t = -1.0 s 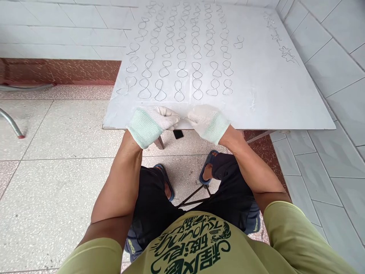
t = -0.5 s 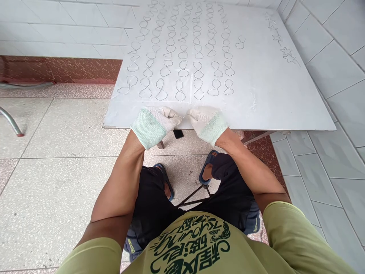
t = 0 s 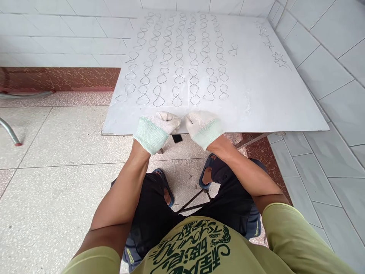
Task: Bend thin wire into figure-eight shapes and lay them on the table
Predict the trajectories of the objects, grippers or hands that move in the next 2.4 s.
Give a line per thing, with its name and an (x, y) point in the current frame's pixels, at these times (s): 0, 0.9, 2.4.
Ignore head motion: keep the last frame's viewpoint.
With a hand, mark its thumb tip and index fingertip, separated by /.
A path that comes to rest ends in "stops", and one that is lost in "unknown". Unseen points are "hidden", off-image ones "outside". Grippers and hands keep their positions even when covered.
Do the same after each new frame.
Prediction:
left hand: (182, 123)/(176, 128) (183, 113)/(180, 122) (185, 114)/(182, 122)
right hand: (187, 119)/(187, 127) (185, 113)/(182, 123) (184, 111)/(182, 123)

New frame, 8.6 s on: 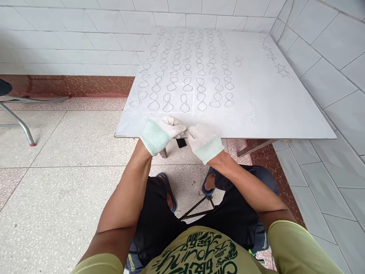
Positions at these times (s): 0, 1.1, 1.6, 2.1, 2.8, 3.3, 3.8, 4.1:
thin metal wire: (188, 129) (190, 130) (189, 129) (192, 125) (195, 122) (191, 119) stops
left hand: (190, 130)/(183, 133) (189, 132)/(184, 135) (187, 131)/(186, 134) (192, 127)/(190, 132) (192, 123)/(193, 130) (191, 117)/(187, 124) (189, 119)/(190, 119) (190, 120)/(191, 120)
right hand: (187, 133)/(188, 141) (189, 130)/(191, 141) (187, 130)/(189, 141) (192, 127)/(191, 137) (194, 123)/(194, 134) (189, 124)/(188, 132) (191, 127)/(187, 130) (190, 129)/(187, 131)

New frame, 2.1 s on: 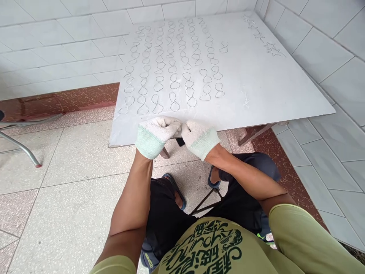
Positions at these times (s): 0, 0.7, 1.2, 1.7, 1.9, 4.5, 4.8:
thin metal wire: (183, 123) (185, 119) (181, 118) (183, 118) (183, 118) (179, 131) (182, 129)
left hand: (183, 125)/(182, 131) (183, 122)/(185, 128) (179, 115)/(177, 123) (179, 117)/(181, 117) (180, 119)/(182, 118) (181, 126)/(170, 128) (176, 120)/(174, 130)
right hand: (184, 125)/(185, 136) (185, 120)/(187, 132) (179, 123)/(182, 130) (182, 125)/(180, 129) (182, 127)/(180, 130) (179, 132)/(182, 140) (183, 129)/(188, 137)

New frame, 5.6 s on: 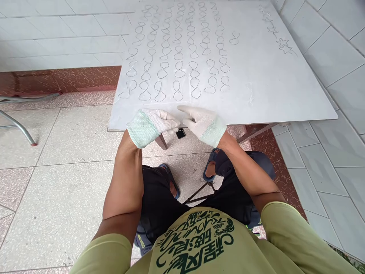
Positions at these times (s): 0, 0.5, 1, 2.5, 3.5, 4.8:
left hand: (180, 124)/(174, 125) (182, 122)/(173, 124) (184, 117)/(180, 121) (185, 119)/(182, 120) (183, 113)/(179, 118) (184, 115)/(179, 121)
right hand: (184, 118)/(174, 116) (181, 120)/(173, 124) (181, 119)/(171, 120) (187, 115)/(184, 125) (187, 118)/(188, 127) (188, 119)/(192, 130)

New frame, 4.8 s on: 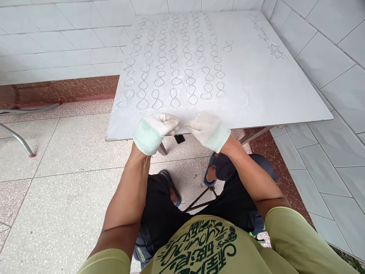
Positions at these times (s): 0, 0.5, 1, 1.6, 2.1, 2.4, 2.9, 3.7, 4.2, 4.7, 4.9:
thin metal wire: (183, 124) (184, 125) (189, 123) (186, 125) (187, 122) (189, 119) (187, 115) (185, 116) (187, 117) (187, 118) (191, 116)
left hand: (182, 122)/(177, 128) (184, 124)/(182, 129) (186, 119)/(184, 127) (186, 130)/(181, 131) (185, 124)/(182, 129) (188, 121)/(185, 128) (183, 114)/(185, 120) (181, 114)/(184, 118) (184, 115)/(187, 117) (185, 115)/(185, 117) (187, 117)/(185, 123)

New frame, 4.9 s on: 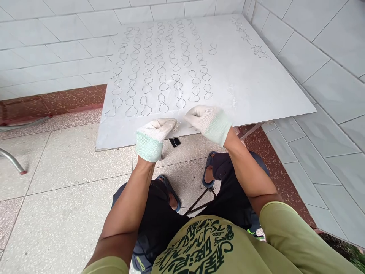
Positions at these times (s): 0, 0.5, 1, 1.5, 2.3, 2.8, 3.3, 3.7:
left hand: (175, 122)/(175, 127) (185, 130)/(184, 130) (179, 132)/(180, 134) (179, 121)/(182, 125) (180, 123)/(181, 126) (180, 120)/(182, 129) (174, 122)/(174, 130) (176, 121)/(174, 136)
right hand: (183, 114)/(186, 126) (180, 121)/(184, 129) (180, 126)/(184, 133) (184, 116)/(188, 125) (182, 116)/(185, 124) (181, 118)/(187, 129) (180, 118)/(185, 129) (173, 121)/(182, 129)

